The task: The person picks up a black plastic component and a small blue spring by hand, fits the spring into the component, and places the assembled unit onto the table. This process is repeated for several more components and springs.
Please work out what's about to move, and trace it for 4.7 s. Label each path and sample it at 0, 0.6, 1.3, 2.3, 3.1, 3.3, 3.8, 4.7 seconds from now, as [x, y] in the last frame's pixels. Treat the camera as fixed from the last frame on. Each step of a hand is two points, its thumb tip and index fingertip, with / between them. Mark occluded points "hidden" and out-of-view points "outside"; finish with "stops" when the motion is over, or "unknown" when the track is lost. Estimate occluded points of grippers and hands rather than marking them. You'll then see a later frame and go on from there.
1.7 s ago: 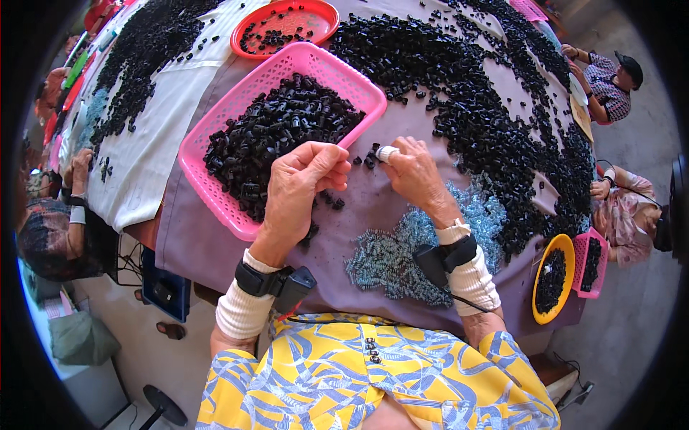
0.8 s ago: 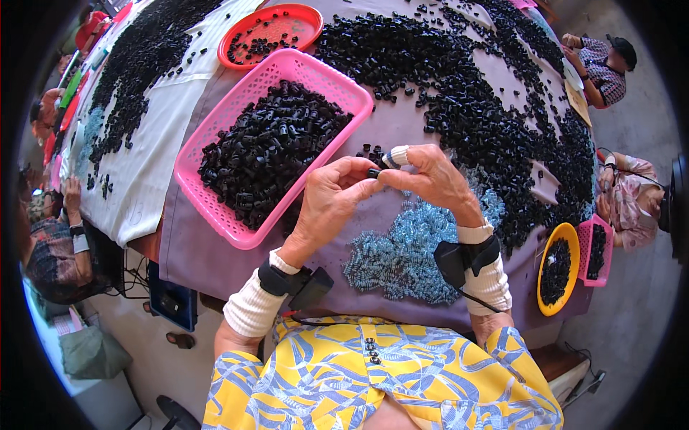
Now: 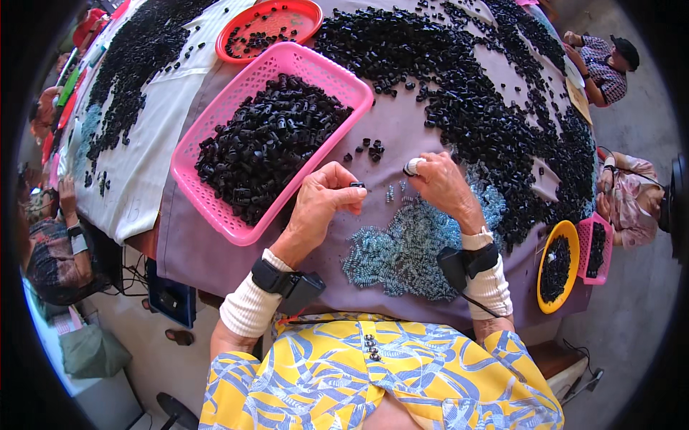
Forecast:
black plastic component: [357, 186] [363, 183] [366, 183] [351, 207] [333, 174] [352, 178] [361, 184] [375, 192]
small blue spring: hidden hidden hidden hidden [352, 186] [370, 170] [368, 186] hidden
left hand: [360, 191]/[352, 186] [357, 182]/[356, 183] [359, 184]/[359, 178] [341, 206]/[346, 199] [323, 176]/[331, 163] [347, 181]/[353, 170] [360, 186]/[363, 176] [374, 199]/[379, 187]
right hand: [412, 179]/[414, 174] [402, 175]/[403, 173] [395, 190]/[397, 186] [374, 179]/[378, 173] [360, 186]/[364, 185] [375, 174]/[377, 168] [374, 184]/[376, 176] [386, 192]/[383, 170]

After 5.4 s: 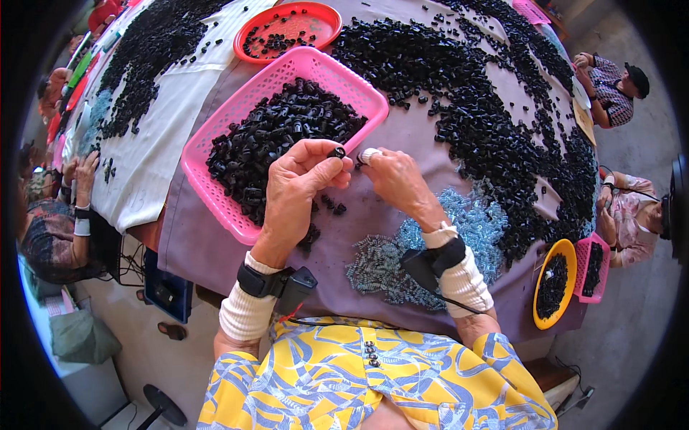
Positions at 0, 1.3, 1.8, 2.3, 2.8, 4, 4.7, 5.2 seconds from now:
black plastic component: [338, 154] [386, 163] [389, 158] [386, 162] [389, 167] [389, 174] stops
small black plastic cap: [358, 163] [397, 172] [400, 163] [394, 160] [395, 163] [396, 174] stops
left hand: [334, 159]/[337, 148] [385, 170]/[386, 160] [383, 165]/[384, 153] [388, 169]/[390, 157] [389, 177]/[392, 162] [387, 180]/[394, 169] stops
right hand: [366, 169]/[369, 167] [400, 183]/[409, 175] [406, 171]/[412, 162] [405, 166]/[413, 164] [405, 169]/[412, 169] [410, 184]/[411, 176] [408, 189]/[411, 179] [407, 189]/[410, 181]

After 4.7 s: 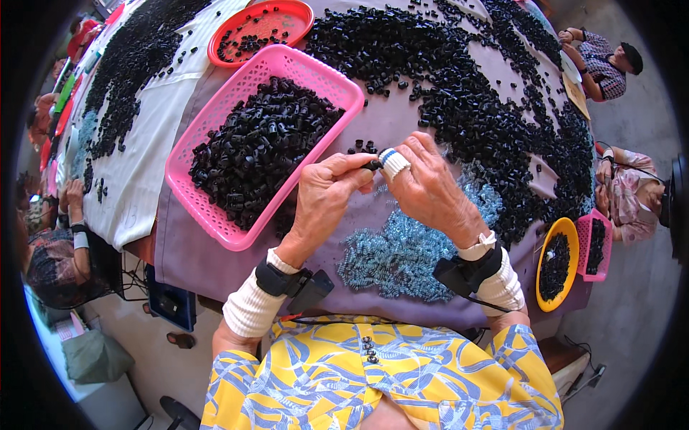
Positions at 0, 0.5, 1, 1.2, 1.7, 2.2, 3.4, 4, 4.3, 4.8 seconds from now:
small cluster of black plastic caps: [364, 147] [364, 147] [364, 147] [364, 147] [364, 147] [364, 147] [364, 147] [364, 147] [364, 147] [349, 149]
left hand: [367, 176]/[372, 159] [368, 176]/[372, 160] [365, 175]/[372, 159] [365, 175]/[372, 162] [368, 168]/[373, 156] [363, 157]/[380, 162] [363, 162]/[382, 171] [241, 132]/[268, 132] [260, 151]/[278, 147] [253, 155]/[262, 148]
right hand: [392, 179]/[393, 169] [391, 180]/[393, 171] [390, 180]/[392, 172] [391, 180]/[393, 174] [382, 176]/[389, 170] [375, 172]/[391, 164] [375, 177]/[388, 173] [397, 169]/[405, 155] [389, 188]/[388, 175] [352, 154]/[356, 139]

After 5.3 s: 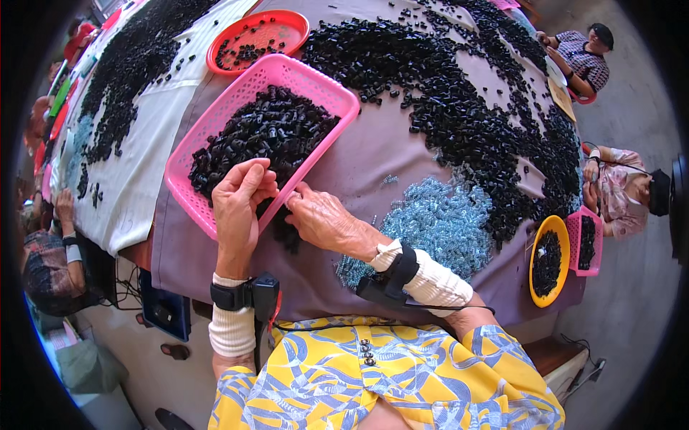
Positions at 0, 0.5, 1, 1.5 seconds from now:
small cluster of black plastic caps: [327, 182] [309, 212] stops
handful of black plastic parts: [442, 125] [442, 121] [412, 121] [359, 151]
left hand: [254, 167]/[262, 160] [264, 165]/[270, 158] [269, 167]/[275, 162] [269, 166]/[277, 161]
right hand: [295, 216]/[295, 201] [431, 119]/[449, 100] [404, 121]/[417, 108] [343, 154]/[350, 137]

